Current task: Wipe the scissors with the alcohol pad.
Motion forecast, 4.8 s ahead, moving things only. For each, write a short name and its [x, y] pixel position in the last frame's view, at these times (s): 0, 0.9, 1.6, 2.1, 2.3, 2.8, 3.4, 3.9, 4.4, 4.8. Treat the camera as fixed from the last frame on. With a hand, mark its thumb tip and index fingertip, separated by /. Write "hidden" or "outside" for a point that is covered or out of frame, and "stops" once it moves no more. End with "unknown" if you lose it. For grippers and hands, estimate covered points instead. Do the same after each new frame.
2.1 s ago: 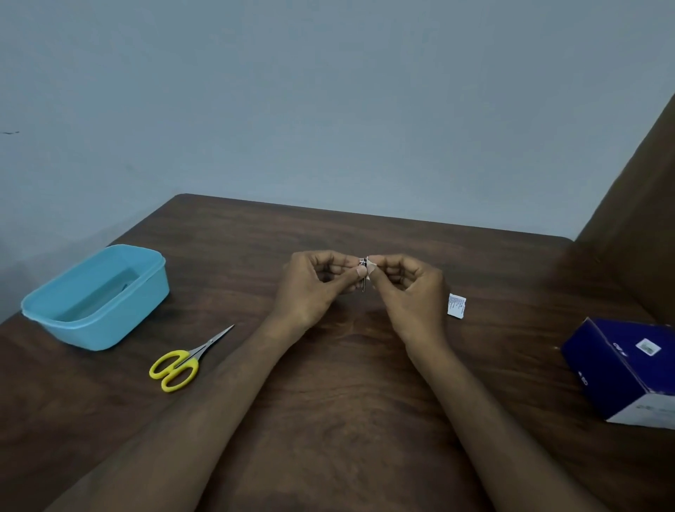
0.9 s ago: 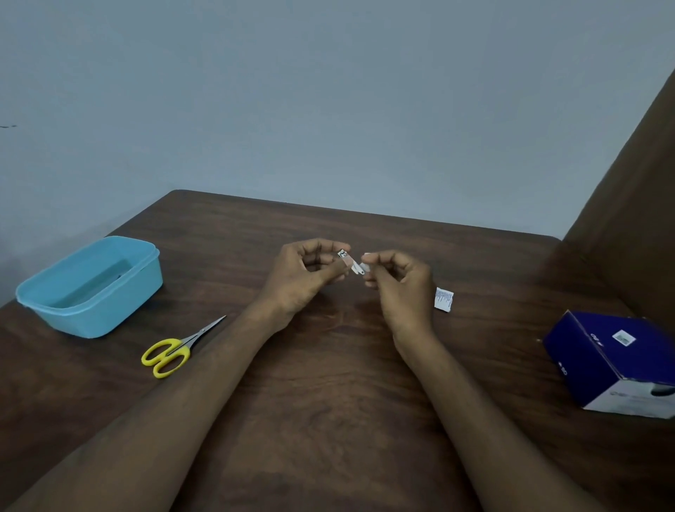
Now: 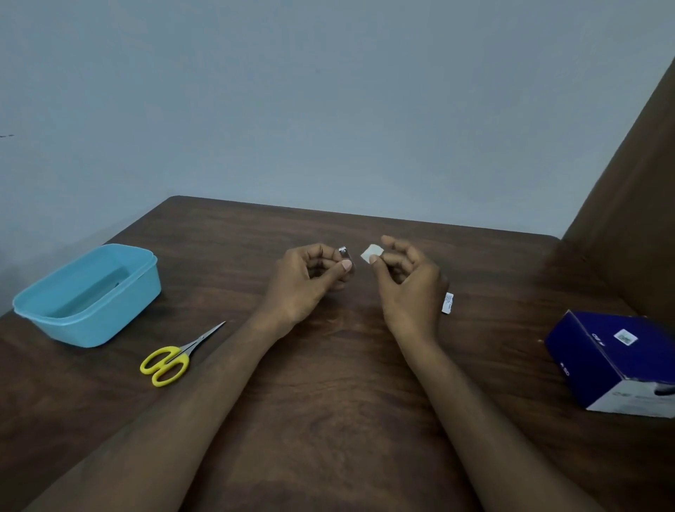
white alcohol pad: [372, 253] [362, 261] [356, 263] [353, 264] [356, 261] [368, 303] hidden hidden [355, 268] [365, 270]
left hand: [346, 265]/[345, 267] [348, 263]/[353, 265] [342, 258]/[352, 256] [341, 249]/[350, 250] [341, 252]/[352, 251] [348, 262]/[358, 267] [342, 259]/[347, 256] [350, 258]/[352, 256] [350, 260]/[348, 259] [341, 255]/[335, 255]
right hand: [375, 257]/[378, 245] [364, 262]/[365, 264] [359, 269]/[357, 264] [358, 271]/[354, 264] [354, 266]/[357, 258] [384, 258]/[384, 256] [380, 256]/[378, 260] [361, 274]/[351, 260] [360, 272]/[353, 259] [366, 266]/[363, 263]

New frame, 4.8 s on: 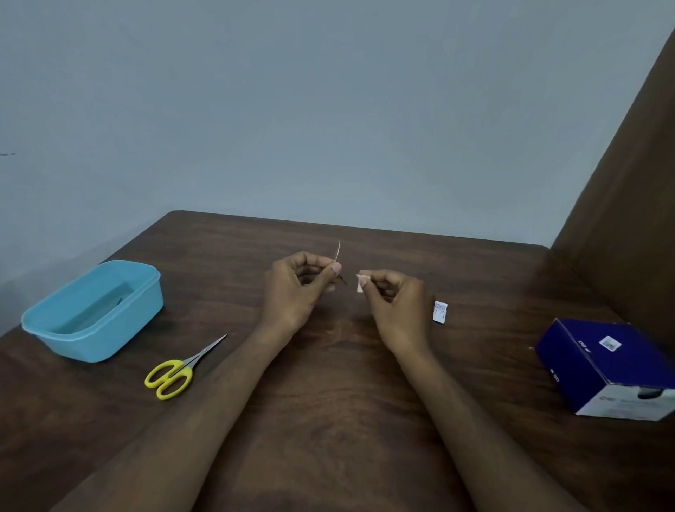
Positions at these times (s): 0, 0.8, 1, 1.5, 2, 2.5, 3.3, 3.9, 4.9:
metal nail clipper: [337, 264] [352, 278] [351, 279] [354, 283] [354, 274] [352, 277] [350, 277] [348, 277] [356, 286]
white alcohol pad: [362, 282] [361, 274] [360, 273] [360, 276] [385, 255] [363, 273] [363, 274] [353, 276] [374, 262]
left hand: [338, 267]/[333, 268] [353, 282]/[346, 278] [351, 285]/[343, 281] [354, 287]/[345, 282] [347, 279]/[344, 272] [348, 279]/[343, 274] [348, 279]/[342, 275] [349, 280]/[342, 274] [352, 291]/[354, 260]
right hand: [362, 278]/[359, 275] [367, 275]/[365, 269] [360, 283]/[358, 270] [358, 285]/[361, 277] [384, 258]/[387, 256] [360, 275]/[374, 261] [357, 273]/[368, 267] [357, 280]/[353, 275] [375, 260]/[381, 261]

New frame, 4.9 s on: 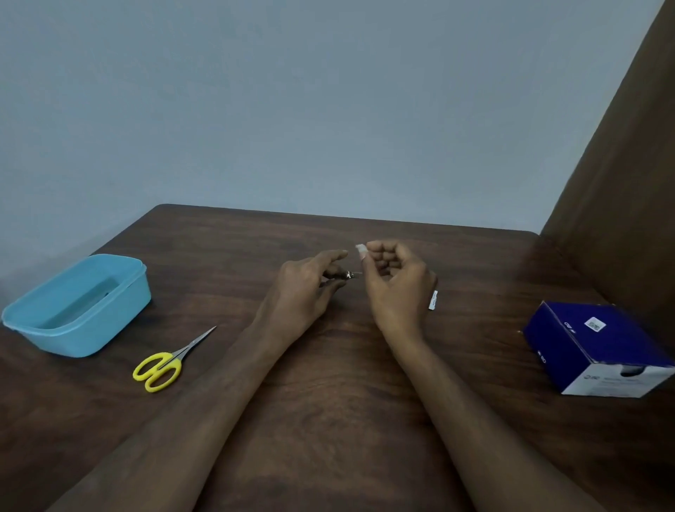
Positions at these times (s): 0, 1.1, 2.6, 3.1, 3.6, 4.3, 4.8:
metal nail clipper: [345, 276] [341, 254] [304, 256] [333, 257] [338, 258] [328, 252] [333, 260]
white alcohol pad: [362, 250] [334, 263] [332, 267] [337, 256] [345, 262] [343, 270] [344, 262]
left hand: [341, 281]/[343, 249] [332, 270]/[337, 255] [297, 238]/[300, 244] [325, 256]/[325, 253] [326, 252]/[327, 253] [322, 250]/[327, 241] [331, 265]/[333, 255]
right hand: [363, 248]/[369, 249] [344, 273]/[337, 263] [334, 269]/[334, 269] [332, 266]/[332, 256] [337, 265]/[344, 268] [333, 271]/[339, 275] [345, 270]/[342, 264]

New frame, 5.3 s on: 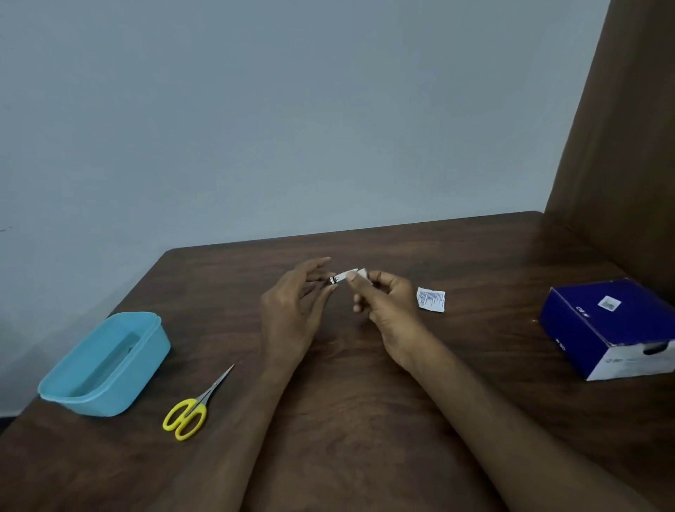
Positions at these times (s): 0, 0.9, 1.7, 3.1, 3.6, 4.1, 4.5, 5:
metal nail clipper: [336, 279] [347, 286] [339, 280] [335, 279] [321, 273] [340, 289] [331, 277] [336, 281]
white alcohol pad: [361, 274] [366, 272] [356, 284] [352, 276] [339, 301] [348, 279] [342, 287] [339, 280]
left hand: [330, 283]/[323, 256] [345, 290]/[314, 266] [335, 283]/[305, 263] [332, 286]/[324, 267] [319, 279]/[314, 266] [339, 292]/[336, 276] [325, 282]/[321, 268] [331, 285]/[330, 276]
right hand: [349, 274]/[351, 281] [349, 273]/[352, 276] [351, 288]/[350, 290] [355, 273]/[351, 271] [345, 294]/[342, 297] [357, 275]/[355, 272] [352, 285]/[349, 285] [343, 282]/[339, 280]

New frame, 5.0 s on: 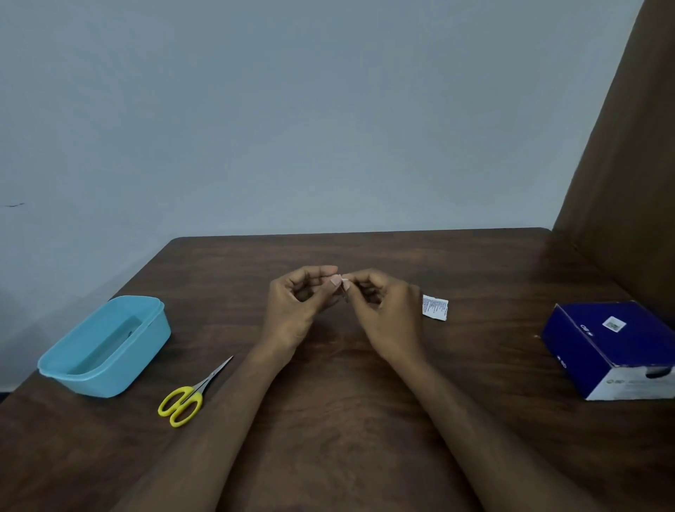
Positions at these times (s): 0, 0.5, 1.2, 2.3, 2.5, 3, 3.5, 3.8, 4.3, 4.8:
metal nail clipper: [341, 281] [338, 284] [342, 279] [285, 324] [266, 335] [115, 313] hidden hidden hidden hidden
white alcohol pad: [344, 280] [347, 294] [350, 287] [317, 329] [311, 334] [231, 352] [223, 362] [224, 362] [231, 357] [240, 356]
yellow-handled scissors: [195, 392] [195, 392] [195, 392] [195, 392] [195, 392] [195, 392] [195, 392] [195, 392] [195, 392] [226, 388]
left hand: [335, 284]/[334, 275] [330, 281]/[330, 275] [336, 281]/[334, 267] [283, 339]/[276, 314] [261, 351]/[254, 329] [113, 326]/[101, 316] [109, 348]/[96, 334] [104, 334]/[97, 330] [192, 372]/[177, 369] [217, 395]/[208, 387]
right hand: [347, 282]/[344, 279] [345, 295]/[348, 298] [342, 289]/[351, 292] [318, 329]/[318, 330] [312, 333]/[311, 335] [227, 349]/[232, 352] [221, 359]/[225, 361] [221, 359]/[225, 360] [231, 351]/[234, 359] [238, 354]/[240, 360]

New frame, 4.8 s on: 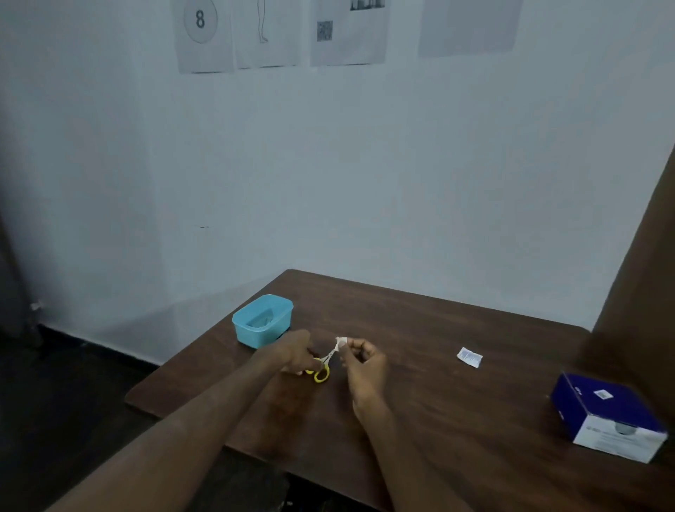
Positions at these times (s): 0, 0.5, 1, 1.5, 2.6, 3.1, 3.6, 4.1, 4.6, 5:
white alcohol pad: [341, 343] [393, 332] [424, 321] [416, 322] [425, 318] [414, 327] [416, 324] [413, 328] [423, 319] [442, 315]
yellow-handled scissors: [324, 364] [372, 342] [406, 326] [410, 333] [422, 347] [422, 349] [413, 334] [414, 339] [414, 337] [413, 331]
left hand: [320, 365]/[312, 361] [371, 346]/[369, 351] [408, 333]/[407, 338] [416, 334]/[410, 344] [426, 349]/[418, 356] [425, 350]/[417, 359] [419, 335]/[411, 345] [423, 341]/[419, 349] [419, 339]/[411, 349] [417, 332]/[417, 338]
right hand: [340, 342]/[341, 345] [392, 333]/[392, 332] [423, 323]/[426, 324] [417, 322]/[419, 322] [425, 319]/[429, 320] [413, 325]/[418, 330] [416, 325]/[421, 323] [412, 329]/[417, 327] [423, 316]/[428, 318] [443, 313]/[446, 318]

